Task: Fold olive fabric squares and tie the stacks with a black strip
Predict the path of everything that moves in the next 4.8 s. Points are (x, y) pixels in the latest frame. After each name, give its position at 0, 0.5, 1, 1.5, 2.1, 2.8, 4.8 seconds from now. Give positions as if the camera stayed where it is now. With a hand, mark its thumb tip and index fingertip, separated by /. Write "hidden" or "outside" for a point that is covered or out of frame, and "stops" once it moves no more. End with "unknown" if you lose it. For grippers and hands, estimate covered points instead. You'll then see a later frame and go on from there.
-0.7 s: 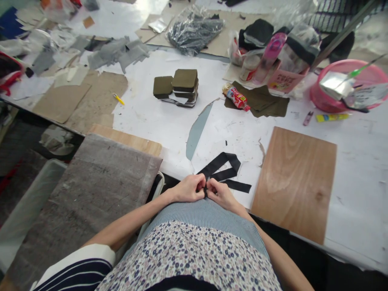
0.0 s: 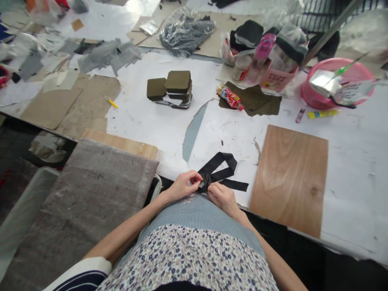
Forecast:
black fabric strip: (219, 171) (220, 171) (221, 171) (221, 170) (220, 168) (222, 173) (228, 154)
left hand: (198, 184)/(201, 183) (202, 187)/(203, 186) (201, 184)/(200, 184) (202, 182)/(201, 181) (210, 173)/(210, 175) (209, 180)/(204, 186) (156, 132)/(153, 133)
right hand: (210, 191)/(206, 193) (210, 190)/(205, 190) (211, 181)/(209, 179) (211, 172)/(211, 176) (214, 171)/(214, 175) (240, 164)/(240, 170) unknown

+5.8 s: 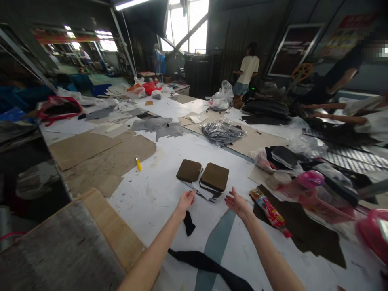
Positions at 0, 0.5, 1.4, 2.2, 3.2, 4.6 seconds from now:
tall stack of olive fabric squares: (213, 179) (214, 180) (216, 179) (221, 194) outside hidden
left hand: (196, 190)/(195, 196) (197, 179)/(198, 189) (203, 179)/(203, 185) (203, 196)/(206, 197) outside (191, 165)/(190, 171)
right hand: (231, 188)/(228, 193) (227, 180)/(223, 188) (229, 176)/(224, 179) (233, 195)/(230, 190) outside (197, 169)/(197, 176)

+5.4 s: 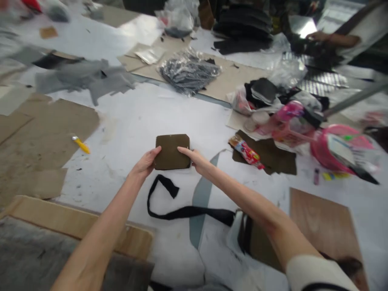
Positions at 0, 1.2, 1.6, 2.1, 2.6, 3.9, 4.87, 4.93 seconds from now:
black fabric strip: (209, 213) (209, 213) (270, 242) (274, 236) (197, 229) (211, 212) (232, 186) (243, 187)
short stack of olive fabric squares: (173, 152) (305, 272) (301, 270) (303, 274) (305, 277) (311, 278) stops
left hand: (162, 148)/(167, 151) (287, 250)/(264, 225) (284, 250)/(260, 224) (287, 252)/(262, 227) (285, 252)/(263, 225) (205, 209)/(202, 218) (314, 249)/(287, 233) (333, 256)/(301, 239)
right hand: (179, 149)/(178, 152) (317, 273)/(295, 249) (298, 267)/(294, 253) (326, 255)/(320, 247) (315, 263)/(298, 250) (288, 252)/(266, 231) (267, 243)/(256, 230) (268, 244)/(258, 233)

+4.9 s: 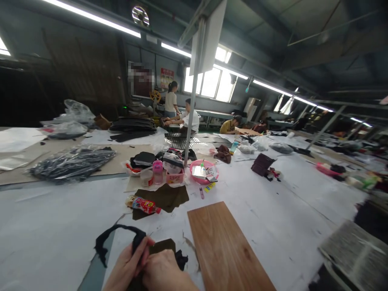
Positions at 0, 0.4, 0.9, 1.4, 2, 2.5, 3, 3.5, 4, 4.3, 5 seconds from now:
black fabric strip: (137, 238) (151, 243) (123, 265) (151, 256) (174, 253) (170, 264) (162, 274) (162, 273) (166, 272) (157, 269) (152, 269)
left hand: (147, 239)/(150, 245) (162, 248)/(162, 252) unknown
right hand: (145, 276)/(141, 275) (156, 269)/(145, 268) (105, 284)/(88, 273) (158, 270)/(147, 256) (206, 237)/(216, 249) (204, 240)/(208, 258) (171, 250)/(168, 245) (179, 249)/(177, 248) (180, 261)/(183, 270) (167, 264)/(164, 271) (168, 259)/(163, 260)

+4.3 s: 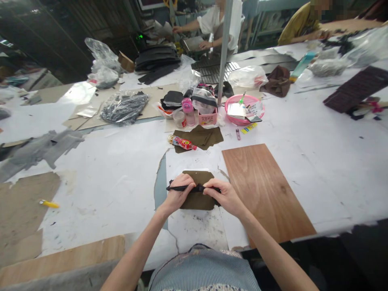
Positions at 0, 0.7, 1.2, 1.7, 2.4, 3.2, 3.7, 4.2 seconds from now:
black fabric strip: (198, 188) (194, 187) (194, 186) (202, 186) (209, 188) (200, 185) (197, 184) (182, 179)
left hand: (194, 183)/(195, 189) (193, 180)/(193, 188) (192, 181)/(193, 189) (193, 182)/(194, 190) (194, 183)/(194, 191) (188, 181)/(191, 186) (180, 181)/(178, 190) (188, 174)/(191, 188)
right hand: (205, 189)/(203, 193) (206, 184)/(202, 183) (205, 188)/(195, 179) (220, 165)/(222, 163) (250, 182)/(249, 173) (216, 185)/(215, 186) (228, 186)/(228, 194) (201, 178)/(205, 189)

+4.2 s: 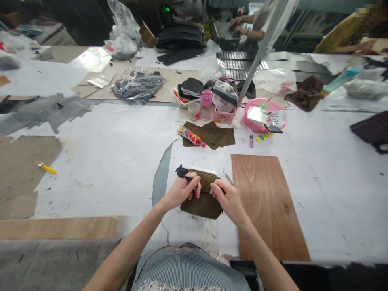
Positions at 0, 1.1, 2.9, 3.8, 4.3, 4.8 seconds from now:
black fabric strip: (191, 179) (188, 171) (192, 212) (224, 221) (209, 220) (208, 206)
left hand: (199, 176)/(199, 190) (214, 179)/(211, 184) (213, 194)/(211, 199) (212, 200)/(207, 196) (204, 194)/(210, 194) (206, 192)/(208, 189)
right hand: (213, 183)/(214, 195) (204, 188)/(206, 190) (213, 197)/(207, 193) (282, 234)/(247, 215) (210, 194)/(213, 198) (211, 191)/(207, 191)

